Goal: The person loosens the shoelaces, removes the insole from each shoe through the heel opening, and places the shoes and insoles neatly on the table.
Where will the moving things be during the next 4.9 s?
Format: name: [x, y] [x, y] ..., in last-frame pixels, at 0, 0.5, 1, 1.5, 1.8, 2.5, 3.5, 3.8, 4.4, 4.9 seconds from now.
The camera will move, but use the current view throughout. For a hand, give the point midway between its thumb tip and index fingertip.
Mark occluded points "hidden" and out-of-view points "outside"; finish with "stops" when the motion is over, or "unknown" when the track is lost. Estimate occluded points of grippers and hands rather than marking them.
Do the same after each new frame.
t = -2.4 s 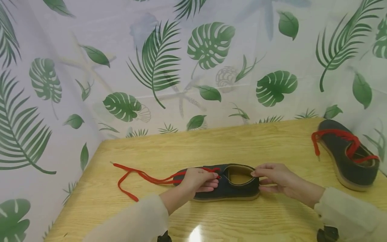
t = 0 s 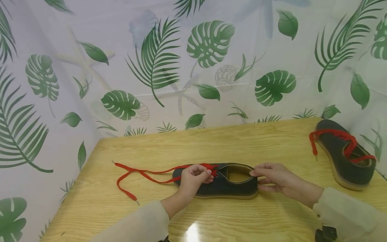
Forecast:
red shoelace: [160, 174] [160, 174] [159, 175] [159, 172] [160, 172] [161, 173] [162, 169] [163, 169] [167, 167] [169, 167]
left hand: [216, 168] [215, 167] [217, 166] [216, 165] [215, 165] [211, 165] [209, 158] [215, 158] [214, 154] [207, 149]

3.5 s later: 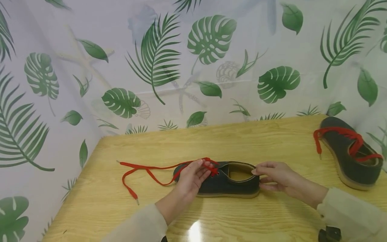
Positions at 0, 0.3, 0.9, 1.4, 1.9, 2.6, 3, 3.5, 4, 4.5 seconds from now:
red shoelace: [163, 168] [164, 168] [168, 166] [170, 165] [173, 164] [175, 153] [171, 153] [168, 155] [166, 158] [158, 161]
left hand: [211, 157] [216, 157] [216, 153] [209, 148] [198, 141] [177, 137] [167, 137] [156, 140] [147, 141] [130, 145]

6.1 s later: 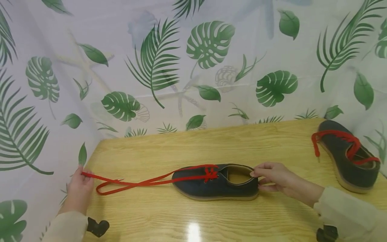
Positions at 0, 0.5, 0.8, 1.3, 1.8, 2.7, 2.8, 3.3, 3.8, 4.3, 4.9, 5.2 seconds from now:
red shoelace: [147, 175] [144, 183] stops
right hand: [252, 169] [251, 169] [251, 169] [251, 169] [251, 169] [251, 168] [252, 168] [251, 168] [251, 166] [247, 155] [234, 160] [235, 168]

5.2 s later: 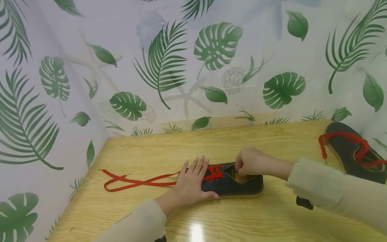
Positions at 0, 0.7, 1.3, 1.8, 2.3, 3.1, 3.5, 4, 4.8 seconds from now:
tan insole: [244, 179] [244, 179] [244, 179] [243, 177] [243, 176] [242, 173] [242, 172] [242, 170] [246, 169]

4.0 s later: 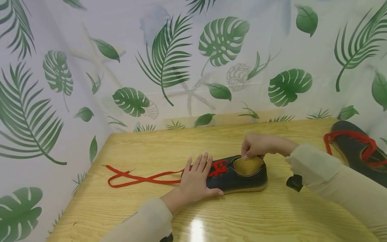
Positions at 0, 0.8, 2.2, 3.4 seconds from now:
tan insole: [246, 168] [250, 167] [253, 165] [260, 163]
right hand: [248, 155] [258, 157] [284, 157] [279, 160]

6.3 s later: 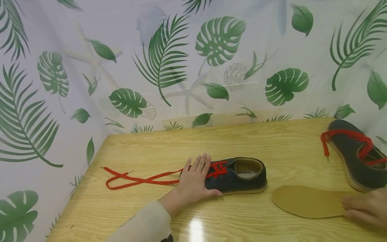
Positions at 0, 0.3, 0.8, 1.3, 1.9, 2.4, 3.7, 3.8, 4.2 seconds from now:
navy shoe with tan sole: [224, 177] [224, 177] [224, 177] [224, 177] [224, 177] [224, 177] [217, 174] [215, 173] [209, 172]
right hand: [332, 204] [332, 198] [306, 179] [287, 170] [260, 153] [249, 155] [239, 167] [237, 168] [228, 168]

